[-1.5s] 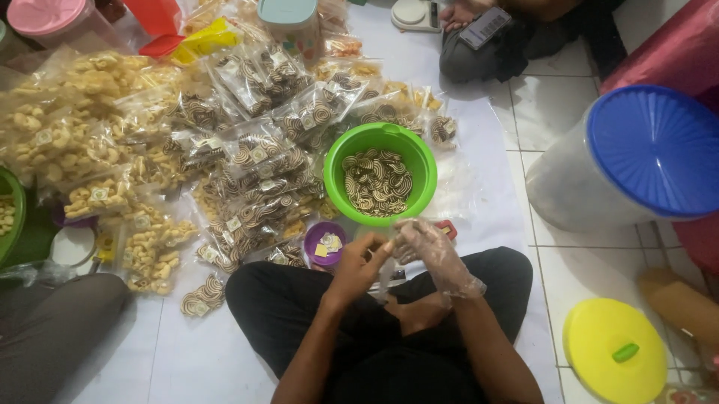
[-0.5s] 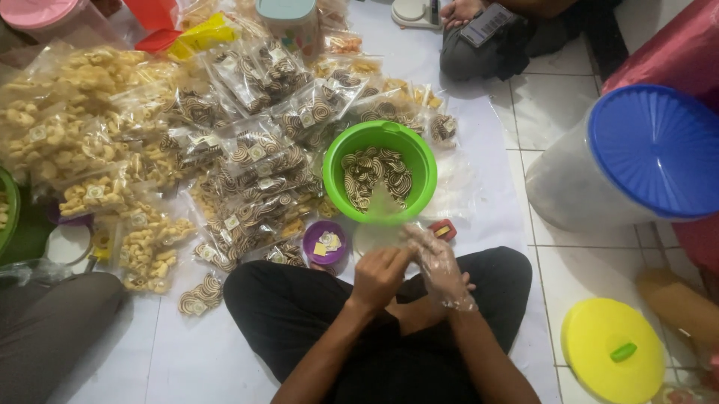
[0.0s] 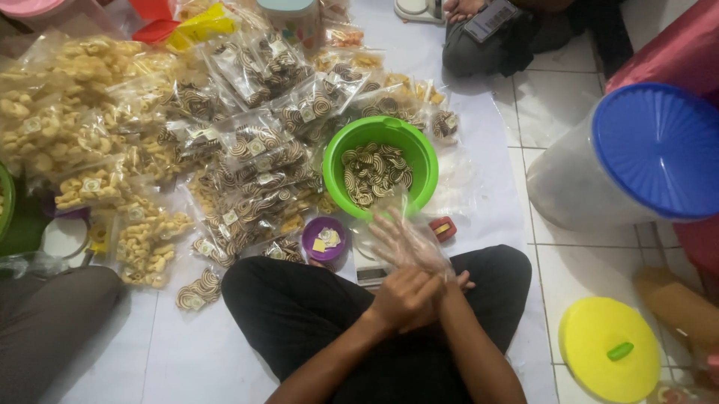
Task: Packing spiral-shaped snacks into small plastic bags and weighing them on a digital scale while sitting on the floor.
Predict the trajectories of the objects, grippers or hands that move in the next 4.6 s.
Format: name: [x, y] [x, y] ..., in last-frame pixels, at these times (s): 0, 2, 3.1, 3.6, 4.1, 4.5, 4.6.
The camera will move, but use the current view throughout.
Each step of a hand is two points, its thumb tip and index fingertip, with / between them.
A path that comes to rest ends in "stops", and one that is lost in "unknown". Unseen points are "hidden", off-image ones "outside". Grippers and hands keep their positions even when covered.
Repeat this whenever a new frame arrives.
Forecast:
clear plastic snack bag: hidden [347, 245] [329, 227] [314, 223] stops
left hand: [438, 281]/[441, 274] [313, 233]/[307, 239] [288, 224]/[297, 217] [276, 220]/[286, 214] stops
right hand: [409, 223]/[393, 202] [400, 240]/[369, 249] [379, 188]/[375, 185] [380, 182]/[383, 158] [377, 192]/[380, 176] [372, 188]/[376, 178] [375, 187]/[378, 174]

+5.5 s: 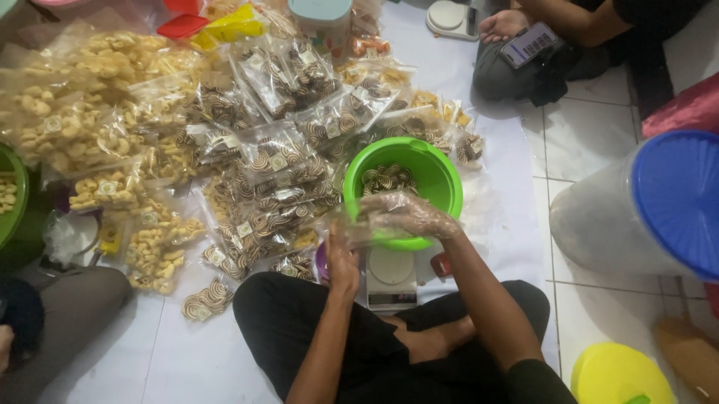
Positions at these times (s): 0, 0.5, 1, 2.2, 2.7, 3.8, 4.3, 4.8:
clear plastic snack bag: [354, 233] [358, 247] [337, 249] [338, 248] [341, 246] [357, 241] stops
left hand: [333, 227]/[335, 218] [339, 240]/[352, 232] [310, 241]/[337, 237] [315, 242]/[336, 237] [318, 239]/[334, 236] [337, 237]/[350, 226] [350, 232]/[361, 217] [324, 230]/[349, 226]
right hand: [374, 216]/[361, 204] [382, 211]/[365, 199] [388, 221]/[397, 198] [388, 232]/[384, 200] [404, 211]/[399, 194] [411, 191]/[410, 176] [367, 212]/[359, 205] [381, 222]/[366, 210]

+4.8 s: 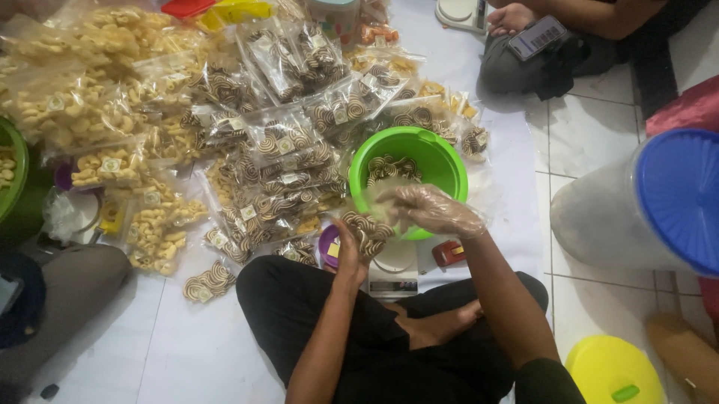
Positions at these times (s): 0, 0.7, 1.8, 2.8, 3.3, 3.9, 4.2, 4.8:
clear plastic snack bag: [365, 229] [361, 226] [344, 234] [343, 231] [344, 231] [342, 232] [343, 235] [331, 232]
left hand: [330, 216]/[354, 214] [361, 229]/[356, 215] [329, 234]/[339, 228] [328, 232]/[337, 225] [329, 233]/[337, 224] [331, 235]/[338, 225] [333, 235]/[340, 225] [319, 233]/[330, 223]
right hand: [389, 209]/[373, 197] [387, 193]/[376, 181] [386, 196]/[399, 182] [379, 210]/[385, 181] [395, 202]/[392, 195] [391, 205]/[383, 193] [363, 212]/[350, 197] [345, 217]/[337, 205]

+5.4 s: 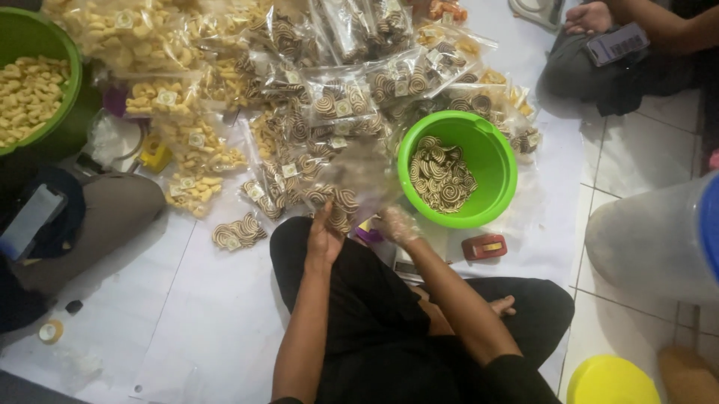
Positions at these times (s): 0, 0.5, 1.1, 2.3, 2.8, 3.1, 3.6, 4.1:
clear plastic snack bag: [345, 195] [347, 196] [348, 196] [353, 209] [355, 211] [356, 204] [397, 222] [413, 232]
small paper label: hidden hidden hidden [364, 215] [378, 224] [373, 220] hidden hidden
left hand: [327, 206]/[332, 193] [337, 207]/[336, 195] [339, 206]/[337, 193] [351, 213]/[352, 197] [343, 205]/[348, 199] [332, 200]/[339, 195] [378, 214]/[395, 209] [388, 224]/[396, 220]
right hand: [370, 222]/[377, 220] [365, 223]/[363, 211] [366, 219]/[362, 215] [376, 202]/[366, 197] [404, 176]/[386, 182] [433, 212]/[425, 207] [425, 226]/[425, 207] [467, 219]/[455, 214]

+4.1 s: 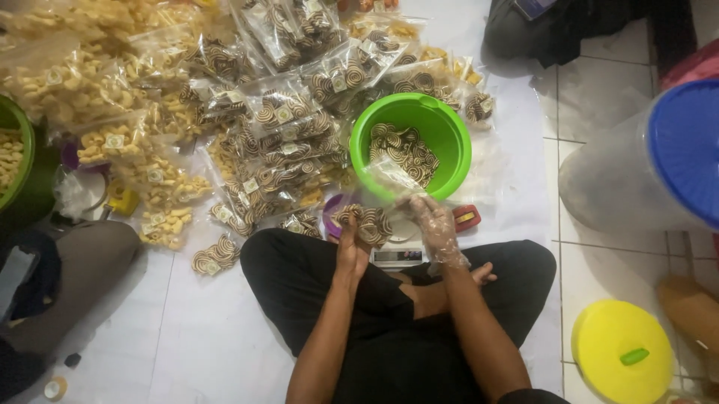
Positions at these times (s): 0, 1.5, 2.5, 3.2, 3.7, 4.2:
clear plastic snack bag: [372, 221] [395, 216] [395, 214] [402, 215] [405, 222] [405, 236]
left hand: [351, 218]/[359, 212] [377, 208]/[376, 203] [376, 204]/[369, 194] [375, 207]/[371, 195] [382, 228]/[385, 210] [388, 228]/[388, 227]
right hand: [412, 196]/[401, 194] [417, 201]/[418, 195] [424, 210]/[422, 182] [438, 198]/[441, 198] [424, 229]/[425, 206] [430, 229]/[427, 224]

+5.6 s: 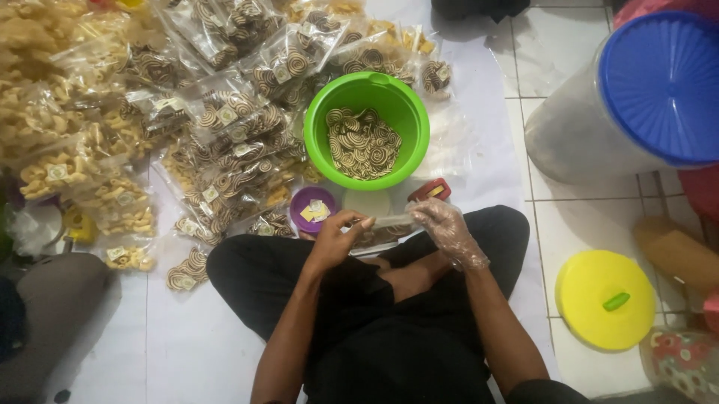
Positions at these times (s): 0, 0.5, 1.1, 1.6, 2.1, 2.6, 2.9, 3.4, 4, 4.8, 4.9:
clear plastic snack bag: [388, 230] [390, 231] [408, 233] [430, 218] [431, 216] [427, 216] [426, 215] [433, 215] [430, 217] [430, 225] [429, 224]
small yellowish tape roll: [435, 192] [435, 192] [435, 192] [435, 192] [435, 192] [434, 189] [435, 187] [436, 187] [436, 188] [450, 193] [453, 193]
left hand: [372, 228]/[373, 228] [379, 234]/[381, 216] [399, 232]/[397, 233] [416, 208]/[415, 196] [426, 206]/[429, 186] [436, 192]/[435, 198] [431, 191]/[431, 197] [434, 193]/[436, 201] [434, 191]/[433, 200] [428, 198]/[438, 204] [428, 199]/[437, 204]
right hand: [411, 217]/[407, 213] [418, 228]/[412, 222] [424, 236]/[423, 227] [450, 214]/[450, 214] [448, 209]/[449, 206] [439, 204]/[432, 202] [440, 210]/[438, 208] [436, 212]/[436, 208] [435, 207]/[435, 204] [450, 212]/[447, 209] [448, 214]/[445, 213]

